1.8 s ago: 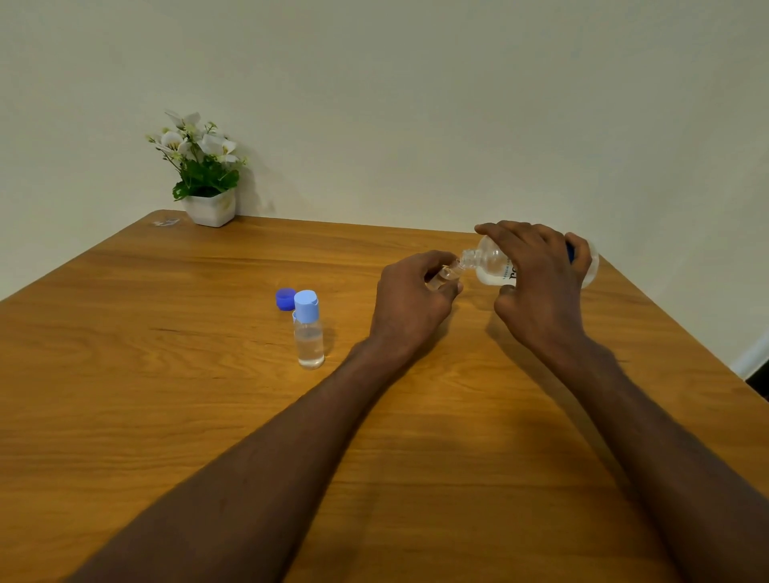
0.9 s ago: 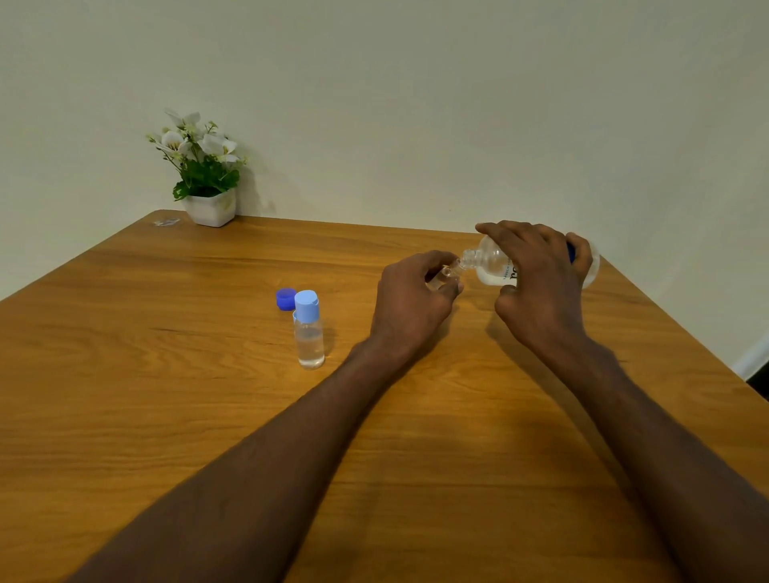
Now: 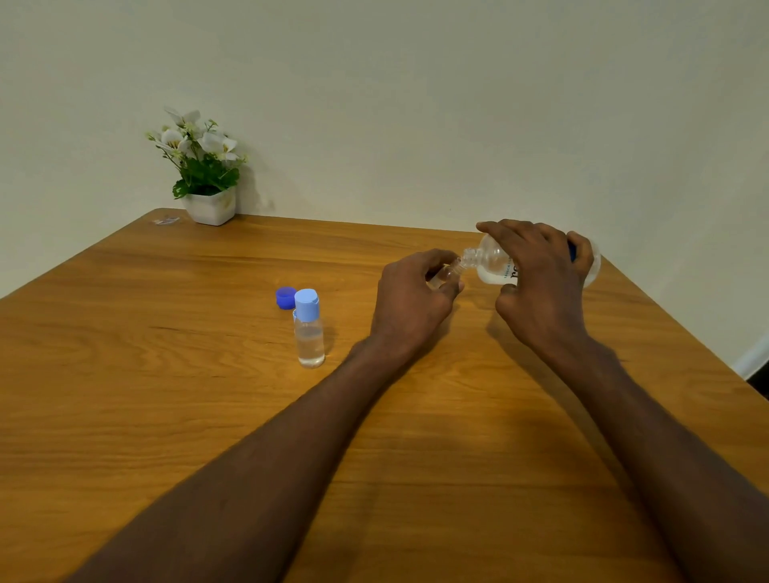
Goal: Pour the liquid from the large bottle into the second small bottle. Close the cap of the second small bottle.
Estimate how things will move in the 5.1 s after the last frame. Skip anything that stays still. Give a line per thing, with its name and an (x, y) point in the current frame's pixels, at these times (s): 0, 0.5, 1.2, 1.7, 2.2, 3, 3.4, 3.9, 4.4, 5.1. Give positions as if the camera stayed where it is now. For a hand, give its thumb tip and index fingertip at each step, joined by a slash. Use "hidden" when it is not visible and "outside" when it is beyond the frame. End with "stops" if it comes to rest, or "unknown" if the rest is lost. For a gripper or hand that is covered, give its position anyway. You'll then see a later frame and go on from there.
large clear bottle with blue label: (531, 260) (528, 262) (514, 264) (518, 268) (524, 263) stops
small clear bottle: (441, 279) (443, 276) (446, 275) (445, 271) (441, 262) (432, 215) (280, 208) (250, 251) (260, 219) (421, 268)
light blue bottle cap: hidden hidden hidden hidden hidden hidden (296, 321) (296, 321) (386, 254) (477, 209)
left hand: (461, 277)/(452, 250) (462, 275)/(453, 250) (462, 269)/(447, 244) (461, 267)/(448, 246) (461, 254)/(445, 237) (452, 198)/(433, 181) (297, 195)/(279, 169) (260, 239)/(250, 224) (271, 206)/(257, 188) (434, 260)/(426, 242)
right hand: (505, 296)/(487, 225) (504, 298)/(488, 223) (479, 262)/(528, 209) (486, 261)/(541, 209) (513, 226)/(535, 203) (502, 237)/(504, 217) (378, 274)/(372, 267) (320, 316)/(289, 306) (384, 261)/(392, 255) (469, 214)/(478, 190)

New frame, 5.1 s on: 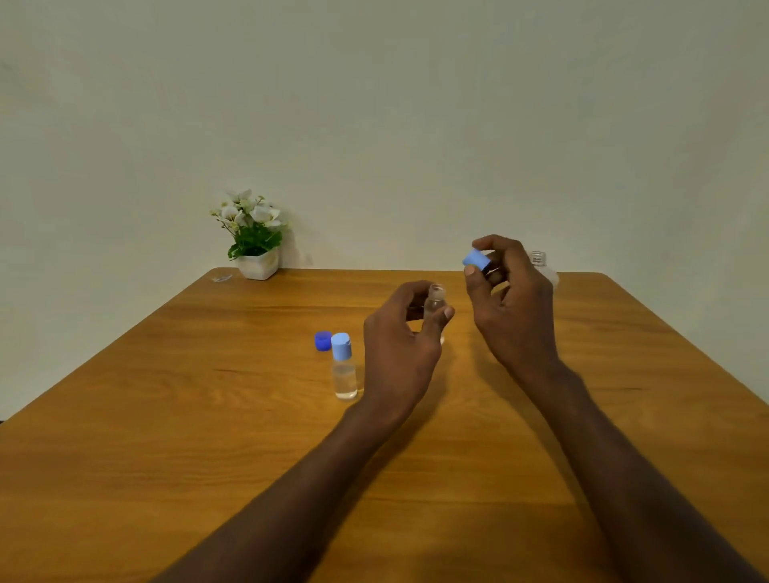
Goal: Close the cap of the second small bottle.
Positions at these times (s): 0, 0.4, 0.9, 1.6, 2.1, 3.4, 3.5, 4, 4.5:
small clear bottle: (435, 311) (438, 321) (427, 323) (425, 323) (429, 324) (424, 327) stops
light blue bottle cap: (477, 261) (446, 284) (440, 291) (431, 297) (442, 302) (430, 306) stops
left hand: (445, 303)/(438, 288) (447, 313)/(443, 293) (436, 321)/(431, 300) (432, 323)/(426, 299) (436, 324)/(430, 305) stops
right hand: (472, 264)/(479, 243) (449, 284)/(447, 257) (452, 287)/(435, 268) (444, 291)/(437, 278) (450, 292)/(445, 299) (435, 300)/(437, 289) (438, 301)/(438, 290) (438, 308)/(437, 293) (437, 302)/(438, 292)

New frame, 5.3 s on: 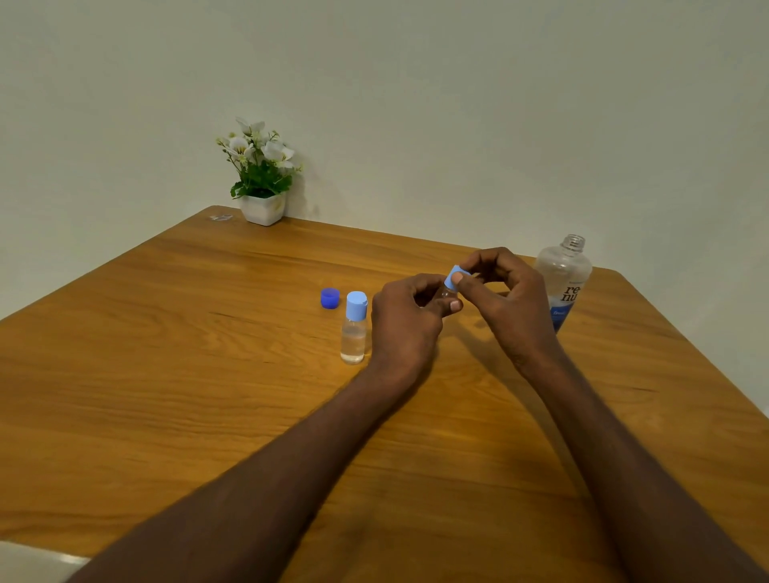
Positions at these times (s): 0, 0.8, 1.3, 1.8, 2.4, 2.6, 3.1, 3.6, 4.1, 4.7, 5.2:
right hand: (460, 273)/(465, 265) (456, 274)/(463, 258) (454, 276)/(467, 245) (452, 276)/(470, 243) (452, 276)/(468, 245) (455, 278)/(464, 246) (451, 278)/(463, 243) (454, 273)/(464, 246) (455, 279)/(455, 255) (463, 267)/(460, 257) (455, 267)/(462, 254)

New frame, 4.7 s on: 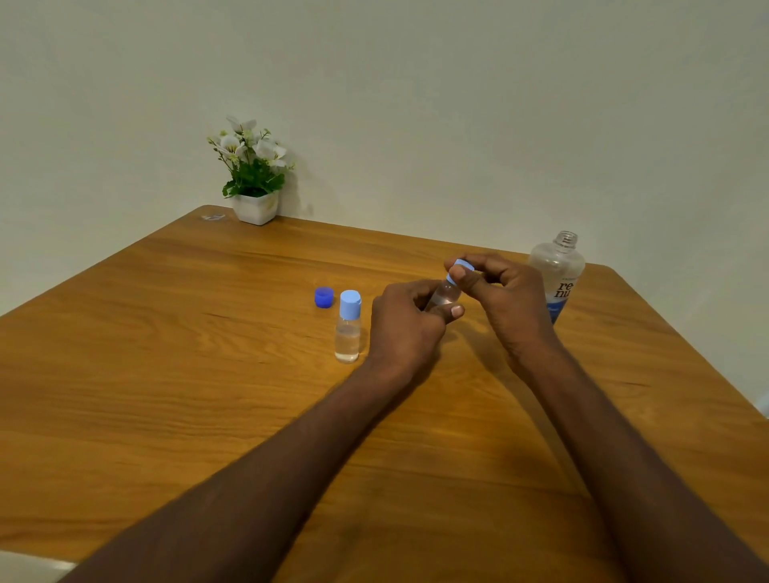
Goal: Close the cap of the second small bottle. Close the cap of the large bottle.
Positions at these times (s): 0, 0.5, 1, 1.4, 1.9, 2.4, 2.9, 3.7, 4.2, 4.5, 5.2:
small clear bottle: (443, 299) (438, 300) (452, 313) (447, 314) (447, 314) (447, 314) (447, 314) (447, 314) hidden hidden hidden
dark blue bottle cap: (323, 297) (323, 297) (323, 297) (323, 297) (324, 298) (325, 299) (321, 280) (532, 177) (569, 223) (569, 230) (567, 234)
left hand: (457, 302)/(452, 284) (449, 306)/(443, 279) (439, 312)/(436, 285) (416, 299)/(423, 271) (396, 212)/(411, 194) (305, 304)/(333, 281) (332, 282)/(332, 261) (545, 182)/(531, 178) (576, 228)/(572, 220) (568, 242)/(571, 222) (569, 250)/(557, 228)
right hand: (457, 265)/(454, 255) (449, 265)/(456, 252) (449, 278)/(455, 267) (446, 270)/(454, 260) (472, 251)/(467, 243) (412, 288)/(406, 277) (431, 279)/(421, 268) (539, 236)/(597, 212) (517, 267)/(589, 234) (517, 271)/(586, 233) (505, 276)/(569, 222)

